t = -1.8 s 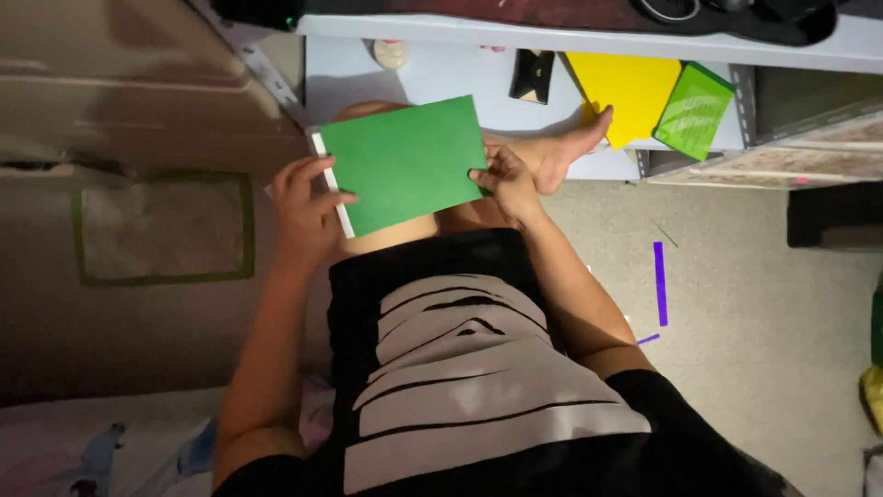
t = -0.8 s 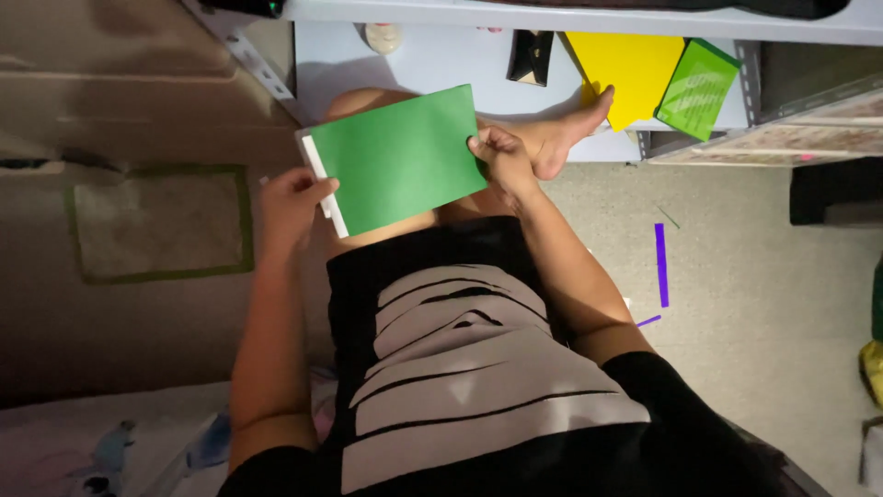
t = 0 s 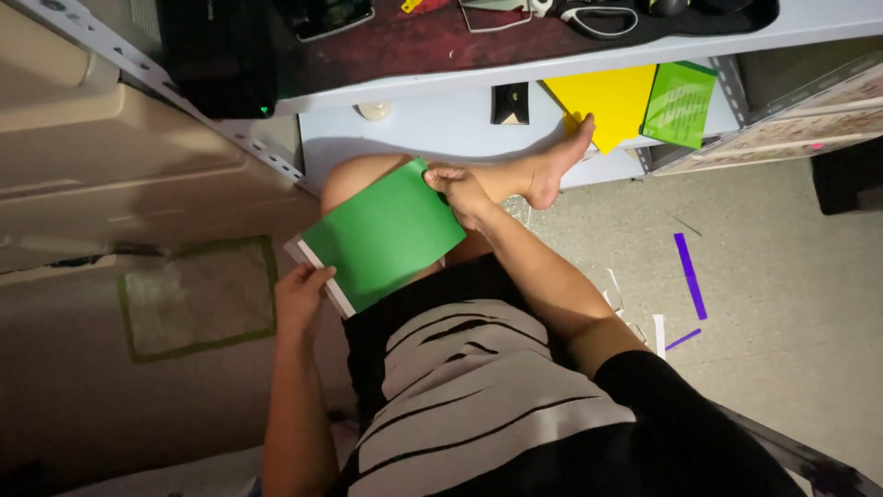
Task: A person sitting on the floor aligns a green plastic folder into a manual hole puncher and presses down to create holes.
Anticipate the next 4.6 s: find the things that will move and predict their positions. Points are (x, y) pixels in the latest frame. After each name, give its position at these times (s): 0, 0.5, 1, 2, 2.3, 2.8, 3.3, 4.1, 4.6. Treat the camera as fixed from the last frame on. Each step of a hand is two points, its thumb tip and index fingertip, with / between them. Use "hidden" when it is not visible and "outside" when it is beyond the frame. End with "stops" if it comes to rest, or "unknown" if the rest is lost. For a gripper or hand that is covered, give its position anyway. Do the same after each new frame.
green plastic Clear folder: (384, 236) (387, 232) (390, 242) (400, 240) (404, 233) (402, 237) (384, 267) (392, 268) (377, 253)
left hand: (338, 267)/(331, 268) (339, 262)/(308, 244) (414, 176)/(402, 163) (413, 175)/(407, 177) (412, 159)/(403, 163) (405, 166)/(397, 164) (417, 200)/(406, 195) (354, 152)/(350, 154) (381, 164)/(378, 169)
right hand: (419, 172)/(421, 178) (420, 174)/(419, 175) (418, 173)/(415, 175) (424, 174)/(421, 177) (445, 189)/(441, 194) (470, 222)/(467, 232) (420, 208)/(419, 217) (444, 214)/(439, 220) (432, 205)/(426, 215)

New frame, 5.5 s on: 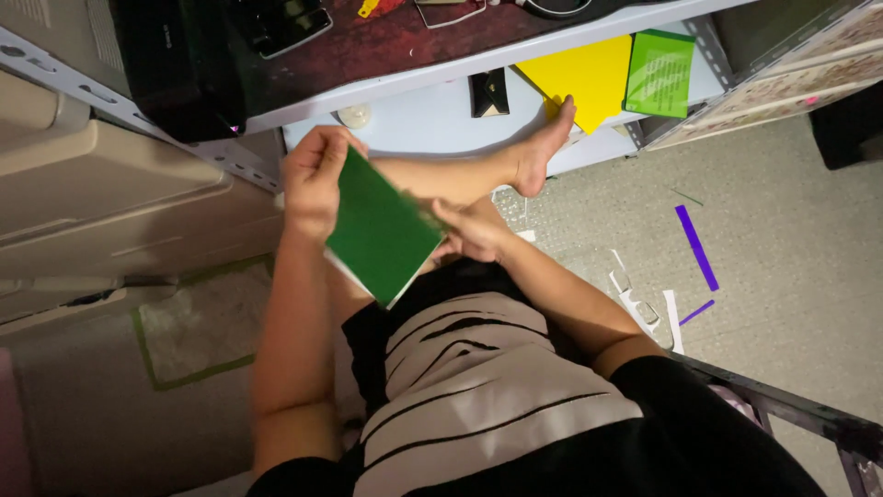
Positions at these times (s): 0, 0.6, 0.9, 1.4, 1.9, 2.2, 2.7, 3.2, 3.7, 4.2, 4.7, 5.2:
green plastic Clear folder: (378, 229) (368, 198) (394, 180) (415, 186) (366, 203) (360, 205) (372, 225) (382, 232) (440, 228) (409, 213) (319, 235) (336, 233)
black hole puncher: (286, 22) (286, 22) (286, 22) (286, 22) (286, 22) (286, 22) (286, 22) (286, 22) (286, 22) (286, 22) (282, 15) (334, 25)
left hand: (337, 134)/(349, 144) (306, 136)/(309, 131) (317, 114)/(334, 109) (338, 168)/(348, 155) (300, 225)/(305, 228) (301, 239)/(303, 241) (307, 246)/(291, 233) (315, 236)/(308, 235) (407, 206)/(404, 205) (377, 210)/(368, 227) (267, 227)/(274, 220) (292, 215)/(286, 189)
right hand: (433, 198)/(424, 203) (441, 213)/(430, 199) (467, 192)/(465, 179) (482, 179)/(485, 180) (437, 155)/(436, 116) (613, 274)/(554, 318) (441, 322)/(405, 303) (437, 209)/(441, 169) (446, 195)/(443, 189) (466, 161)/(442, 155) (304, 27)/outside (322, 32)/(322, 5)

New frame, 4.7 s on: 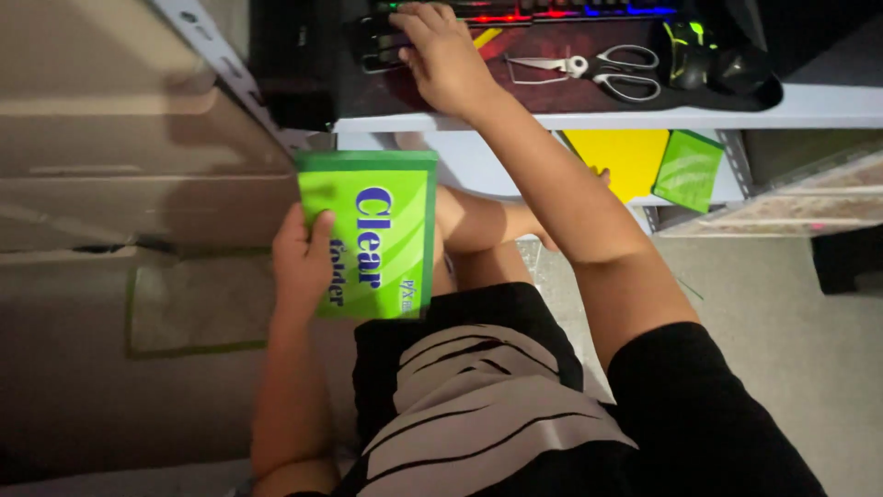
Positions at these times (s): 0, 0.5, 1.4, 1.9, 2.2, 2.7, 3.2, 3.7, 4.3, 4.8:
green plastic Clear folder: (368, 235) (384, 236) (429, 258) (437, 260) (435, 246) (460, 177) (463, 184) (461, 172) stops
black hole puncher: (388, 41) (425, 60) (473, 175) (484, 177) (477, 151) (459, 71) stops
left hand: (327, 215)/(330, 211) (352, 210)/(350, 187) (411, 225)/(429, 190) (419, 223)/(434, 196) (413, 195)/(425, 170) (429, 144)/(422, 114) (428, 137)/(425, 117) (414, 111)/(411, 107) (424, 104)/(422, 80) (420, 98)/(430, 76)
right hand: (407, 55)/(395, 25) (416, 63)/(423, 42) (466, 166)/(465, 163) (470, 157)/(498, 171) (459, 128)/(483, 134) (471, 49)/(470, 31) (508, 105)/(517, 85) (498, 105)/(504, 90) (503, 101)/(504, 90) (515, 93)/(486, 70)

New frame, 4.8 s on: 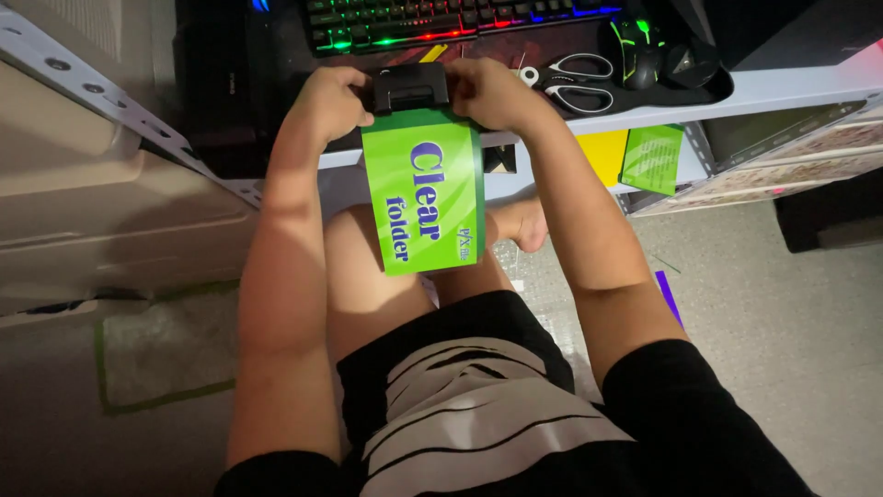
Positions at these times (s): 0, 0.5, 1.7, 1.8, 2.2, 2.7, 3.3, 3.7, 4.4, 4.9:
left hand: (368, 118)/(376, 93) (353, 105)/(378, 95) (369, 112)/(374, 93) (368, 110)/(372, 90) (373, 117)/(375, 92) (363, 110)/(376, 96) (361, 106)/(373, 97) (356, 106)/(372, 96) (351, 97)/(377, 86) (354, 98)/(376, 91)
right hand: (465, 105)/(433, 84) (468, 90)/(436, 84) (464, 96)/(453, 77) (457, 94)/(449, 76) (455, 94)/(441, 74) (458, 92)/(434, 79) (460, 93)/(439, 86) (462, 92)/(443, 89) (464, 90)/(440, 84) (461, 89)/(434, 79)

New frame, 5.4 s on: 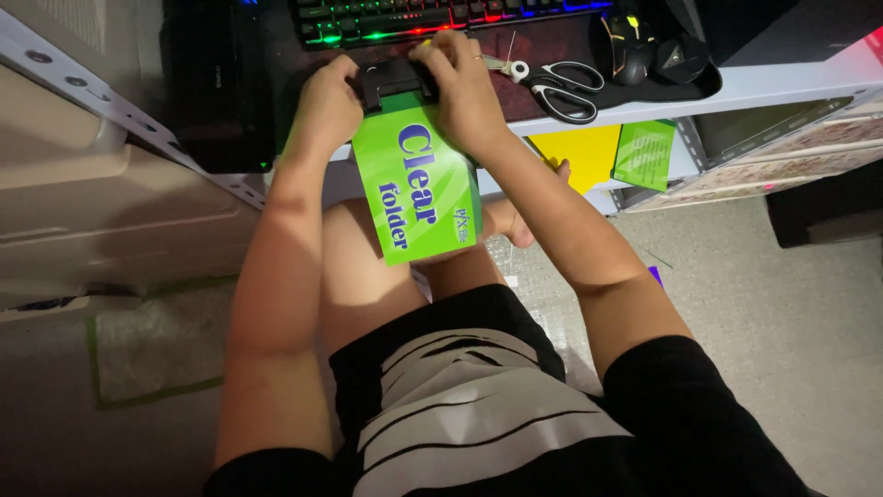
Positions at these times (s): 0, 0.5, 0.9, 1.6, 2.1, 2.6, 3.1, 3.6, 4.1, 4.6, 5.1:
green plastic Clear folder: (415, 177) (415, 175) (415, 169) (417, 169) (424, 171) (431, 173) (438, 223) (452, 212) (448, 210) (458, 213) (440, 235)
black hole puncher: (397, 83) (397, 82) (394, 74) (396, 86) (395, 73) (400, 79) (364, 80) (350, 93) stops
left hand: (343, 93)/(363, 85) (349, 114)/(365, 58) (345, 103)/(374, 69) (348, 113)/(375, 73) (357, 107)/(355, 71) (384, 124)/(362, 84) (352, 103)/(327, 78) (381, 196)/(359, 167) (403, 240)/(388, 204) (420, 250)/(407, 226) (399, 231)/(400, 220)
right hand: (436, 91)/(414, 48) (423, 80)/(410, 59) (428, 89)/(406, 56) (437, 98)/(406, 63) (449, 98)/(415, 44) (467, 178)/(485, 151) (473, 225)/(475, 204) (490, 229)/(494, 204) (488, 234)/(495, 203) (498, 231)/(501, 202) (504, 235)/(489, 221)

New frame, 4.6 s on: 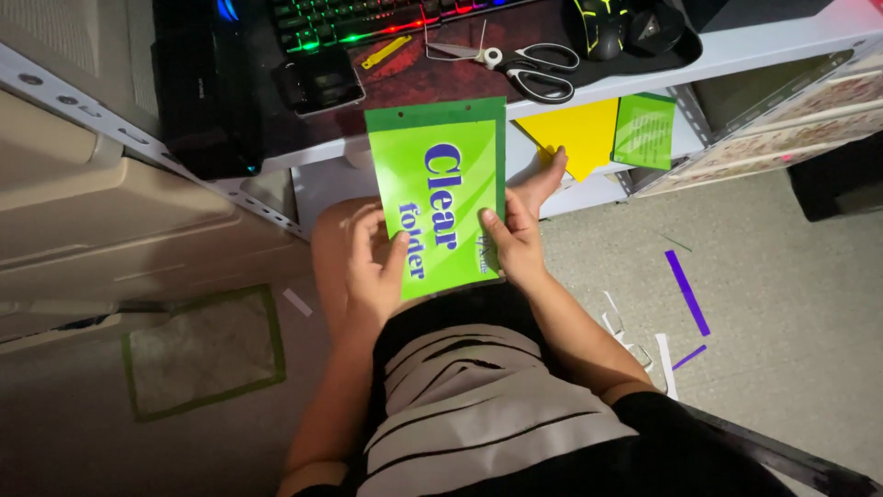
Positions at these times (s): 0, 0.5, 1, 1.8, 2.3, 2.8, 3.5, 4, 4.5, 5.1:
green plastic Clear folder: (439, 196) (423, 219) (428, 240) (407, 246) (405, 272) (400, 267) (410, 272) (417, 277) (413, 288) (363, 284)
left hand: (404, 234)/(389, 211) (380, 217)/(383, 207) (383, 224)/(387, 207) (379, 221)/(367, 218) (392, 236)/(371, 216) (363, 231)/(361, 223) (358, 241)/(365, 231) (370, 266)/(376, 259) (365, 271)/(366, 265) (295, 251)/(302, 233)
right hand: (481, 211)/(482, 182) (487, 215)/(472, 202) (476, 178)/(489, 137) (472, 213)/(461, 200) (463, 218)/(448, 212) (452, 224)/(444, 214) (453, 230)/(448, 213) (462, 253)/(448, 238) (464, 262)/(448, 246) (475, 122)/(468, 106)

